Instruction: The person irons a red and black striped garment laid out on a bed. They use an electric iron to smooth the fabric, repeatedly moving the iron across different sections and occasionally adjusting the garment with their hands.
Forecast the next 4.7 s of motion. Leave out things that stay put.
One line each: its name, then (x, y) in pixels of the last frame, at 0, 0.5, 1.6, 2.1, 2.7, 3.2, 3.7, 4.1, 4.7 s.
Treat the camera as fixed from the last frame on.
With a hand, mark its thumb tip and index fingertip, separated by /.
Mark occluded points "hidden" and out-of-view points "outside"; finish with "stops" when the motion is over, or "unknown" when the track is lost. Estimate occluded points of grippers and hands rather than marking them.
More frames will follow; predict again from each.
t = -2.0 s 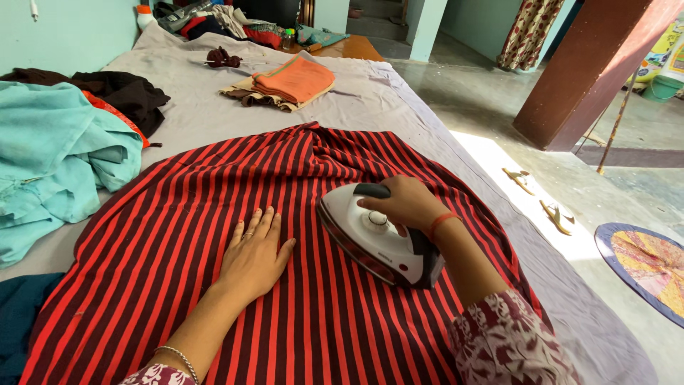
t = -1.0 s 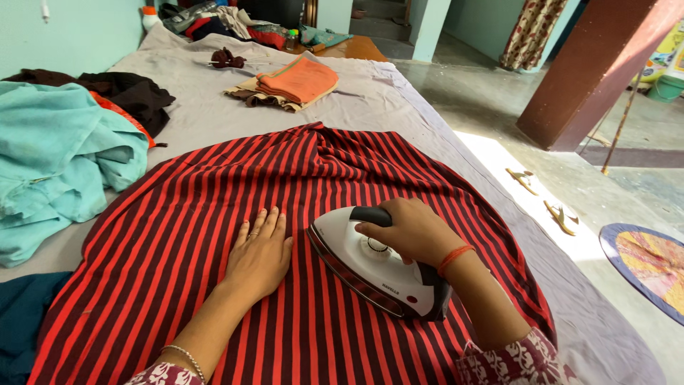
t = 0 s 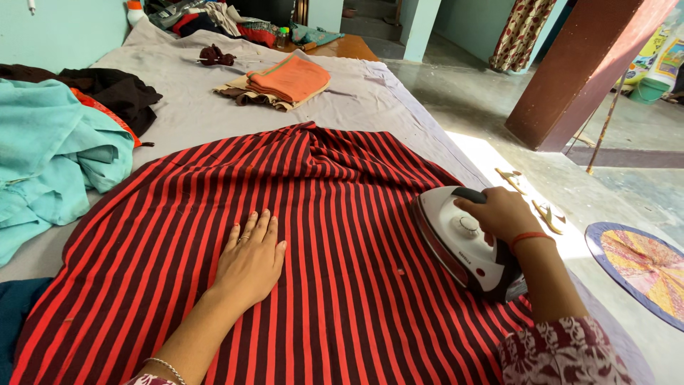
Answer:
white and black electric iron: (467, 241) (501, 253) (570, 288) (579, 283) (587, 277) stops
red and black striped garment: (297, 267) (297, 267) (297, 267) (297, 267) (297, 267) (319, 269) (312, 271) (314, 272) (318, 281)
left hand: (282, 241)/(271, 218) (282, 244)/(270, 220) (283, 245)/(272, 221) (282, 246)/(271, 223) (282, 249)/(270, 224) (145, 269)/(120, 246) (90, 276)/(57, 249) (81, 259)/(61, 248) (24, 289)/outside
right hand: (459, 202)/(482, 228) (491, 215)/(517, 242) (559, 244)/(592, 279) (568, 241)/(598, 273) (557, 242)/(580, 224) (508, 275)/(516, 270) (513, 278)/(527, 291) (522, 262)/(524, 270) (568, 290)/(564, 281)

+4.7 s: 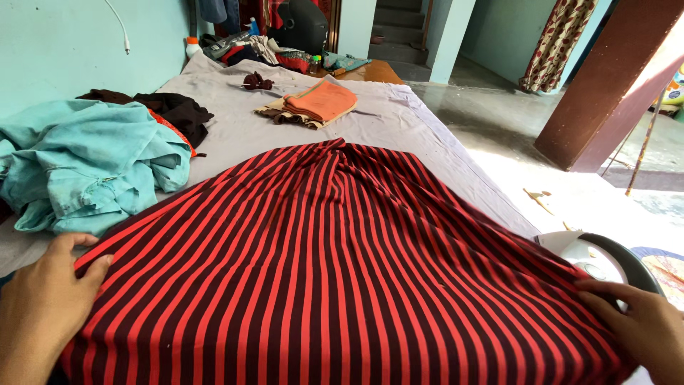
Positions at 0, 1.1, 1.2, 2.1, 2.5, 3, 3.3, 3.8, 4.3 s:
red and black striped garment: (340, 278) (342, 268) (344, 262) (352, 230) (356, 248) (369, 267) (373, 241) (354, 260) (332, 242)
left hand: (107, 258)/(84, 243) (249, 201)/(248, 191) (253, 198)/(250, 187) (220, 122)/(216, 125) (146, 120)/(142, 122) (299, 224)/(294, 207) (231, 122)/(237, 108) (232, 126)/(227, 111) (227, 202)/(215, 178)
right hand: (585, 296)/(582, 288) (432, 204)/(437, 195) (421, 197)/(432, 187) (488, 156)/(488, 151) (539, 158)/(538, 155) (489, 186)/(481, 171) (604, 174)/(602, 169) (472, 234)/(456, 230) (472, 224)/(470, 208)

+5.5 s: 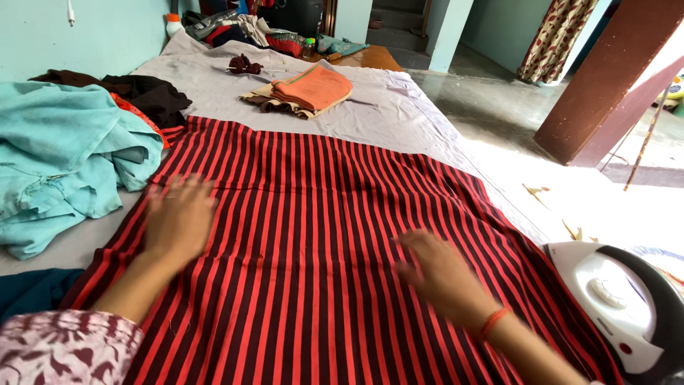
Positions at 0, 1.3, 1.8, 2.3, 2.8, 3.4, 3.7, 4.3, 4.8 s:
white and black electric iron: (611, 302) (611, 302) (611, 302) (611, 302) (610, 295) (526, 296) (460, 352) (331, 274) (296, 321)
red and black striped garment: (326, 257) (311, 284) (304, 276) stops
left hand: (212, 198)/(208, 178) outside outside outside/(60, 384) (260, 321)/(258, 281) (256, 329)/(256, 288) (256, 331)/(254, 290) (165, 347)/(157, 294) (151, 345)/(143, 304)
right hand: (399, 266)/(402, 243) (589, 354)/(594, 346) (626, 340)/(632, 339) (639, 301)/(655, 301) (612, 261)/(632, 270) (545, 264)/(549, 239) (455, 320)/(459, 292) (341, 249)/(344, 241) (314, 292)/(309, 287)

